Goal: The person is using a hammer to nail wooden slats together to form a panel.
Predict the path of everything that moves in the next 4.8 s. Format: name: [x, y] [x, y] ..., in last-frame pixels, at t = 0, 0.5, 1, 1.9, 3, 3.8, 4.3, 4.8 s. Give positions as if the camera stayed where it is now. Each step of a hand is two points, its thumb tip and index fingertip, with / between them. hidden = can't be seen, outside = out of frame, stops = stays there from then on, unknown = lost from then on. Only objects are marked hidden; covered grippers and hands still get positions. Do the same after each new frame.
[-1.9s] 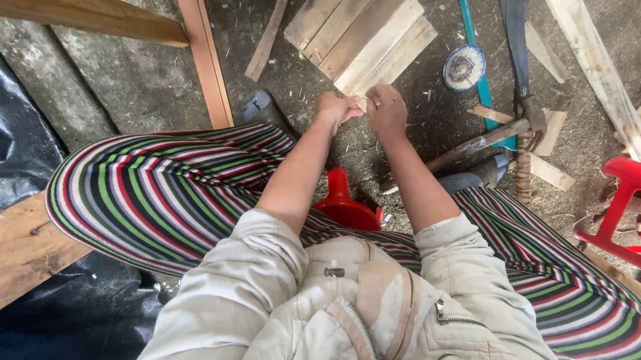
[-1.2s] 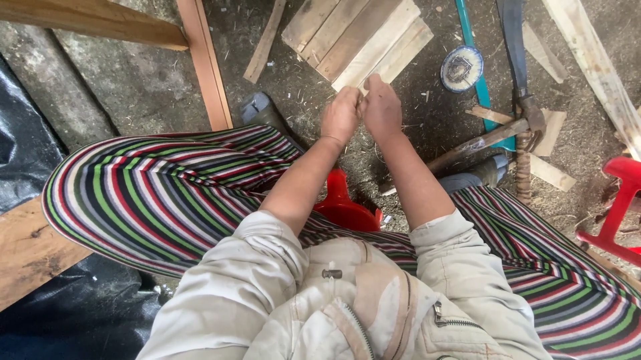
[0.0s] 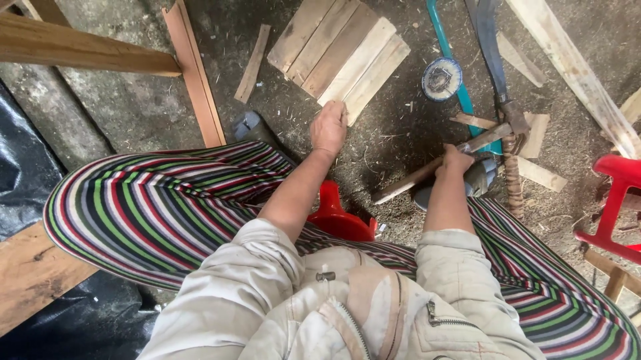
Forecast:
claw hammer with wooden handle: [461, 153] [433, 135] [392, 149] [377, 147] [369, 151] [370, 154] [377, 150] [377, 150]
right hand: [446, 143]/[469, 157] [414, 134]/[426, 125] [378, 151]/[391, 142] [362, 154]/[377, 147] [359, 155]/[363, 156] [359, 154]/[367, 158] [364, 149]/[374, 154] [364, 148]/[375, 153]

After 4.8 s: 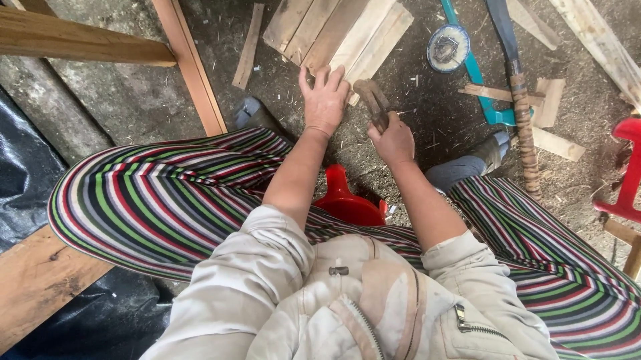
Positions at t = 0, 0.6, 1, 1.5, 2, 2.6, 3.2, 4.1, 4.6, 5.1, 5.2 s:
claw hammer with wooden handle: [384, 124] [380, 131] [379, 130] [381, 127] [381, 126] [394, 131] [417, 130] [527, 102] [501, 70] [456, 42] [450, 40]
wooden slat panel: [339, 36] [339, 36] [339, 36] [339, 36] [339, 36] [338, 41] [329, 51] [345, 64] [357, 90] stops
left hand: [351, 92]/[346, 91] [330, 102]/[342, 95] [338, 96]/[346, 85] [329, 99]/[344, 92] [335, 95]/[346, 84] [304, 54]/[301, 32] [302, 77]/[285, 87] [310, 68]/[277, 26] [326, 86]/[293, 52] [361, 107]/[357, 43] [361, 106]/[357, 43]
right hand: [370, 125]/[381, 129] [367, 135]/[375, 143] [366, 132]/[373, 128] [368, 130]/[381, 130] [365, 129]/[379, 130] [377, 127]/[384, 132] [402, 118]/[404, 114] [493, 75]/[509, 61] [480, 61]/[509, 46] [437, 28]/[456, 16] [430, 24]/[449, 11]

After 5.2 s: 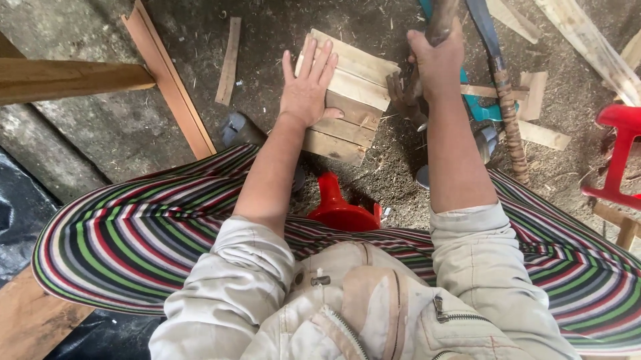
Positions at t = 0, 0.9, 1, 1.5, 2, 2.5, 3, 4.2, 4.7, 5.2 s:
claw hammer with wooden handle: [431, 46] [349, 61] [347, 61] [493, 70] [527, 106] [478, 120] [417, 120] [409, 126] [406, 123] [478, 118]
left hand: [346, 116]/[337, 52] [344, 109]/[335, 51] [344, 106]/[335, 52] [346, 115]/[335, 52] [378, 102]/[373, 47] [368, 70]/[371, 49] [372, 65]/[366, 40] [374, 63]/[366, 33] [372, 65]/[364, 33] [292, 47]/[301, 19]
right hand: [409, 32]/[427, 17] [343, 55]/[352, 50] [340, 60]/[350, 51] [462, 68]/[472, 64] [537, 114]/[557, 92] [491, 115]/[520, 71] [410, 119]/[424, 113] [406, 126]/[416, 122] [403, 126]/[417, 119] [483, 110]/[511, 102]

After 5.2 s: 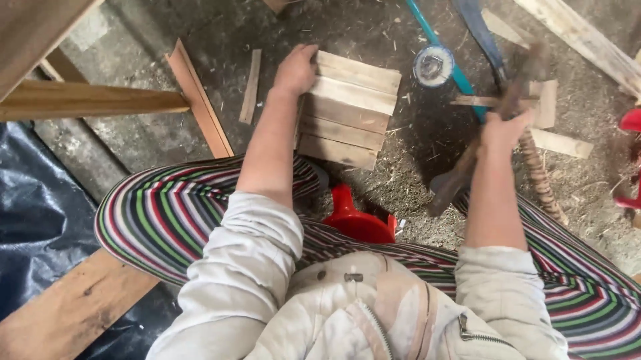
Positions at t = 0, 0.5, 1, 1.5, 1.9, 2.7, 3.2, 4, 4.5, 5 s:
claw hammer with wooden handle: [491, 128] [505, 136] [517, 131] stops
left hand: [307, 68]/[315, 45] [326, 69]/[311, 47] [316, 68]/[311, 56] [316, 83]/[306, 71] [316, 84]/[306, 70] [317, 82]/[307, 70] [317, 81]/[307, 69] [318, 83]/[308, 68] [317, 83]/[307, 69] [323, 81]/[309, 63]
right hand: [491, 116]/[518, 108] [498, 130]/[538, 116] [386, 86]/[406, 78] [444, 76]/[444, 69] [442, 80]/[444, 69] [446, 72]/[446, 67] [440, 69]/[444, 69] [433, 67]/[438, 68] [439, 66]/[447, 61] [429, 69]/[432, 68]

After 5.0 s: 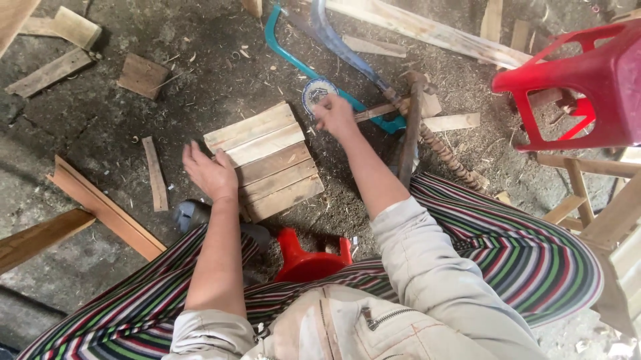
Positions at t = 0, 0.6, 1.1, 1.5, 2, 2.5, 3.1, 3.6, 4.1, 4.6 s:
claw hammer with wooden handle: [412, 132] [412, 132] [412, 128] [414, 138] [407, 127] [295, 160] [276, 175] [269, 172] stops
small metal nail: hidden [258, 135] [207, 141] [205, 146] hidden hidden hidden hidden hidden hidden
left hand: [221, 150]/[200, 139] [256, 135]/[252, 133] [204, 143]/[201, 141] [203, 148]/[204, 152] [206, 151]/[211, 153] [208, 153]/[209, 155] [207, 151]/[208, 156] [208, 151]/[208, 156] [206, 150]/[208, 156] [214, 155]/[213, 158]
right hand: [314, 107]/[317, 104] [260, 134]/[261, 137] [370, 121]/[381, 117] [393, 138]/[419, 125] [394, 132]/[408, 119] [279, 176]/[275, 163] [257, 191]/[259, 178] [253, 185]/[260, 174] [254, 183]/[260, 173] [256, 182]/[267, 174]

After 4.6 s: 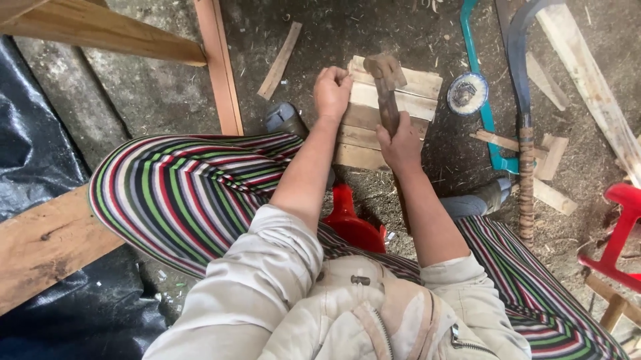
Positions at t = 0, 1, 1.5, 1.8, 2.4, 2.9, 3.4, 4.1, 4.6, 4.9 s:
claw hammer with wooden handle: [392, 125] [389, 127] [387, 122] [384, 129] [406, 135] [407, 134] [387, 133] [398, 130] stops
left hand: [350, 78]/[347, 80] [349, 77]/[346, 83] [348, 79]/[345, 85] [345, 76]/[346, 82] [363, 76]/[361, 57] [359, 79]/[361, 58] [351, 81]/[362, 54] [351, 68]/[354, 70] [348, 54]/[350, 56] [356, 58]/[355, 65]
right hand: [379, 127]/[392, 126] [378, 131]/[387, 129] [376, 126]/[384, 126] [375, 129]/[384, 129] [395, 131]/[403, 132] [395, 131]/[403, 133] [375, 134]/[387, 134] [383, 128]/[392, 130] stops

